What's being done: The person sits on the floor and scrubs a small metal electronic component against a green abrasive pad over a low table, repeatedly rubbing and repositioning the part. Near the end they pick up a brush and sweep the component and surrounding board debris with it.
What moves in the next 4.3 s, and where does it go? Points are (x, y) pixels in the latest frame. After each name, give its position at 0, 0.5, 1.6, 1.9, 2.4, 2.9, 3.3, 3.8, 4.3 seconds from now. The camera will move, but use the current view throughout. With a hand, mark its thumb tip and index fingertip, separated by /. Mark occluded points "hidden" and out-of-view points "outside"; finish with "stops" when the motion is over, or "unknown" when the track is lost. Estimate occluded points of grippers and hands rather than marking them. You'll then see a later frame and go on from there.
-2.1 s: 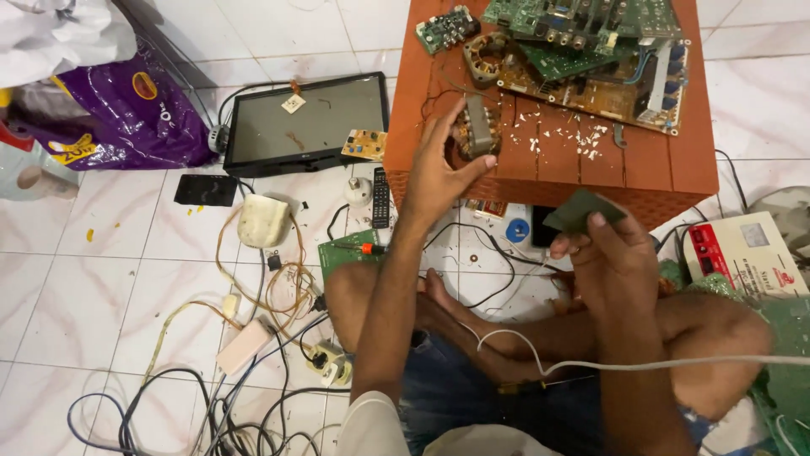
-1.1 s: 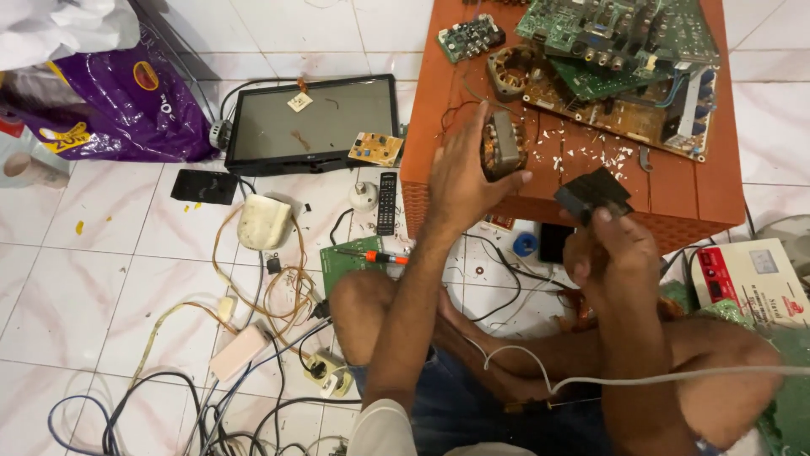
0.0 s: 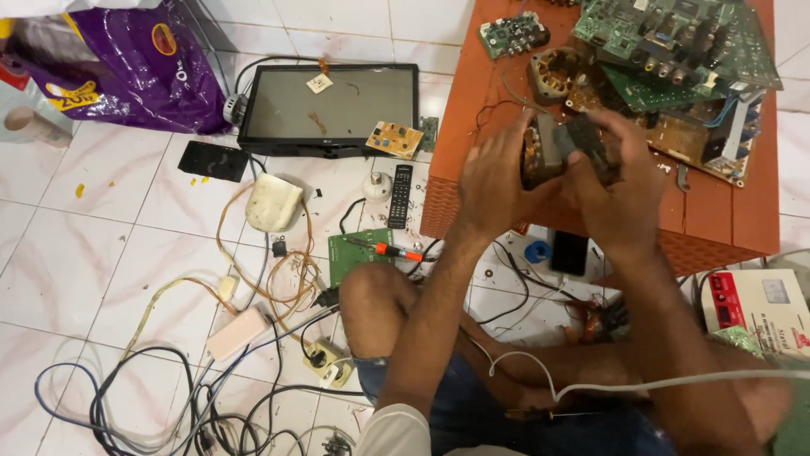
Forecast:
metal motor stator with copper windings: (543, 147) (539, 153) (539, 156) (541, 152) (536, 152) (539, 154) (540, 158) (531, 159) (531, 155)
green abrasive sheet: (587, 143) (576, 138) (571, 146) (571, 128) (584, 133) (566, 137) (534, 132) stops
left hand: (564, 180)/(527, 110) (568, 178)/(527, 114) (562, 185)/(526, 116) (561, 193)/(529, 123) (563, 185)/(526, 120) (561, 181)/(527, 116) (544, 173)/(524, 135) (547, 170)/(531, 126) (533, 163)/(526, 116)
right hand: (580, 163)/(594, 116) (568, 146)/(568, 119) (557, 155)/(550, 137) (566, 146)/(562, 129) (577, 143)/(587, 106) (563, 144)/(608, 120) (513, 170)/(541, 139) (535, 162)/(540, 163) (543, 156)/(536, 143)

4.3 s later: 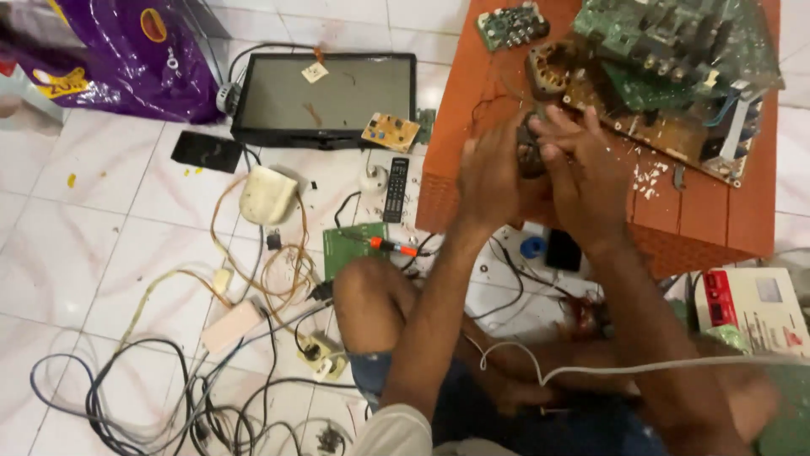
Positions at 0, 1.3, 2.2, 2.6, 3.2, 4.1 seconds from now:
metal motor stator with copper windings: (532, 147) (524, 145) (531, 155) (535, 145) (543, 134) (543, 123)
green abrasive sheet: (532, 127) hidden hidden hidden (527, 161) (544, 148)
left hand: (533, 155)/(527, 106) (550, 172)/(532, 111) (554, 183)/(539, 113) (553, 180)/(543, 121) (544, 178)/(543, 110) (552, 177)/(545, 109)
right hand: (545, 149)/(538, 135) (554, 148)/(542, 124) (549, 146)/(546, 146) (553, 155)/(542, 161) (548, 169)/(543, 137) (564, 154)/(568, 157)

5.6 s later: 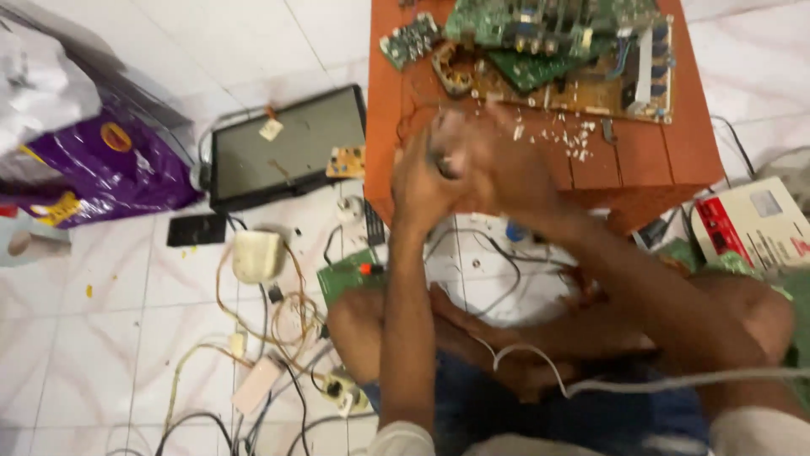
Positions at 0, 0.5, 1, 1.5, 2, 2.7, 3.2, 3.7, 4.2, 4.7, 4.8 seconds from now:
metal motor stator with copper windings: (444, 149) (437, 144) (441, 145) (441, 145) (445, 152) (442, 149) (447, 152) (446, 155) (442, 152) (441, 152) (450, 132)
green abrasive sheet: hidden hidden hidden hidden (441, 124) (443, 122) (444, 121) (440, 124) (435, 118) (431, 121) (418, 162)
left hand: (479, 175)/(446, 120) (475, 177)/(438, 122) (468, 172)/(442, 122) (469, 171)/(446, 128) (476, 179)/(445, 138) (472, 174)/(446, 129) (474, 177)/(448, 143) (467, 174)/(442, 133) (460, 176)/(436, 138) (463, 173)/(443, 138) (456, 167)/(440, 139)
right hand: (449, 165)/(453, 165) (444, 179)/(454, 172) (451, 159)/(455, 156) (448, 166)/(444, 144) (453, 146)/(442, 136) (452, 160)/(446, 142) (451, 141)/(448, 131) (451, 137)/(448, 123) (450, 134)/(452, 132) (436, 143)/(441, 144) (431, 162)/(430, 148)

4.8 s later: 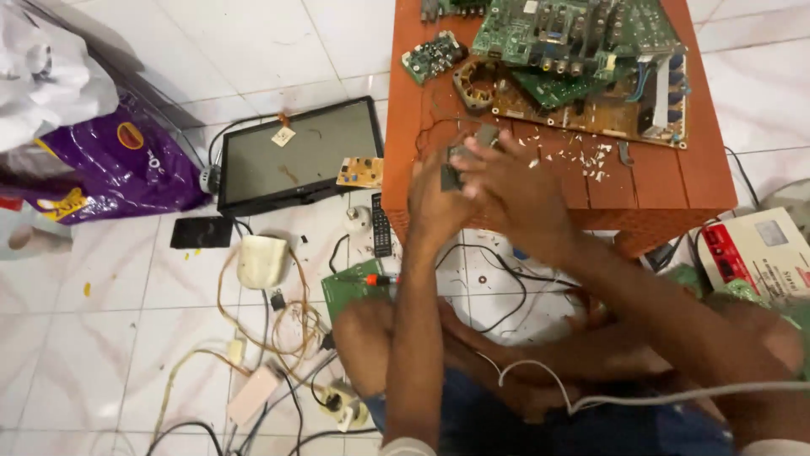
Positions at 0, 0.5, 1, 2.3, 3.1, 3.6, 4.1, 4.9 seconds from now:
metal motor stator with copper windings: (478, 146) (480, 142) (476, 143) (481, 150) (481, 163) (472, 164) (467, 162) (470, 151)
green abrasive sheet: (452, 174) (450, 170) (443, 204) (544, 176) (549, 168) (548, 170) (513, 179) (450, 195)
left hand: (483, 180)/(467, 152) (486, 181)/(467, 139) (494, 189)/(460, 128) (510, 167)/(475, 132) (509, 192)/(491, 130) (499, 195)/(475, 144) (499, 195)/(462, 130) (490, 207)/(464, 125)
right hand: (465, 174)/(464, 160) (465, 171)/(462, 148) (454, 213)/(460, 200) (560, 157)/(558, 145) (549, 171)/(572, 154) (549, 177)/(551, 157) (489, 196)/(477, 169) (468, 202)/(457, 181)

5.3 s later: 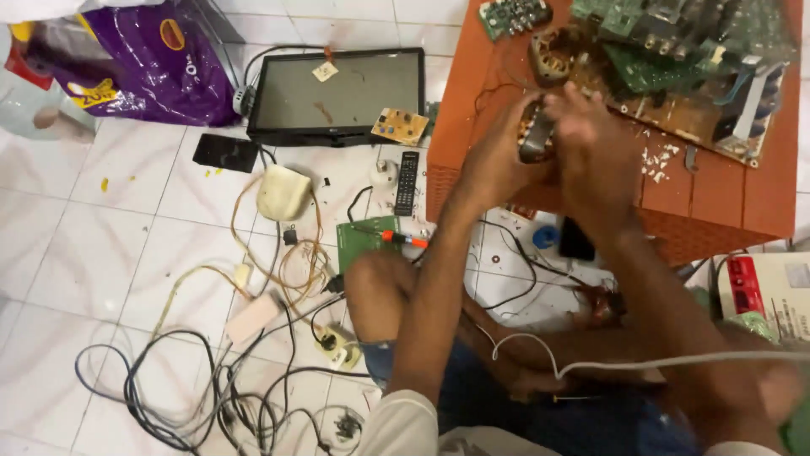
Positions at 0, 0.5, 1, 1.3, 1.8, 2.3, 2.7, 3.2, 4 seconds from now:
metal motor stator with copper windings: (535, 133) (532, 130) (534, 137) (538, 128) (544, 114) (543, 116) (536, 134) (538, 133) (526, 138)
left hand: (553, 168)/(541, 94) (549, 170)/(535, 95) (552, 171)/(538, 94) (539, 176)/(531, 91) (545, 176)/(536, 89) (534, 167)/(536, 92) (545, 177)/(531, 96) (550, 171)/(535, 97) (546, 166)/(532, 107)
right hand: (554, 138)/(541, 114) (547, 133)/(538, 116) (540, 132)/(534, 112) (536, 131)/(532, 109) (541, 148)/(532, 120) (540, 163)/(527, 141) (551, 139)/(542, 127) (551, 132)/(538, 113) (544, 135)/(534, 108)

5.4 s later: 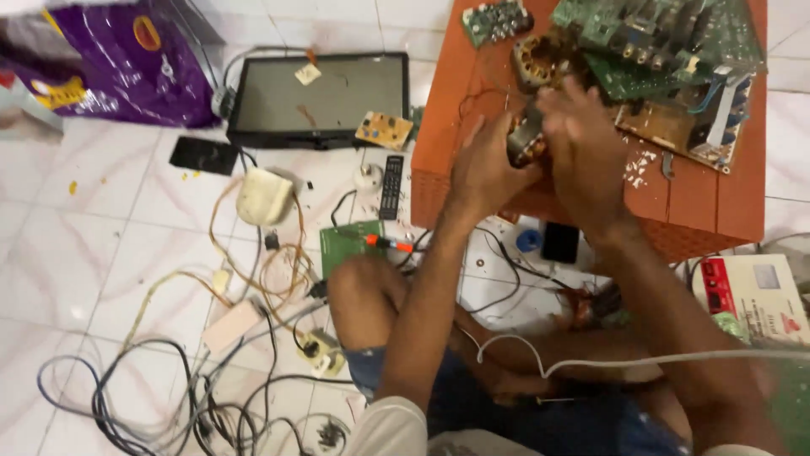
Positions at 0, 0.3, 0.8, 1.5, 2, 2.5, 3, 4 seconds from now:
metal motor stator with copper windings: (526, 138) (531, 137) (528, 141) (530, 131) (524, 140) (523, 139) (532, 132) (549, 117)
left hand: (541, 165)/(522, 125) (541, 165)/(528, 123) (540, 167)/(529, 126) (545, 162)/(525, 118) (533, 166)/(521, 120) (533, 153)/(527, 130) (536, 162)/(524, 132) (530, 155)/(523, 107)
right hand: (511, 177)/(536, 112) (537, 123)/(530, 105) (533, 131)/(530, 104) (531, 179)/(540, 120) (539, 142)/(523, 120) (533, 151)/(524, 118) (521, 164)/(516, 141) (541, 132)/(537, 110)

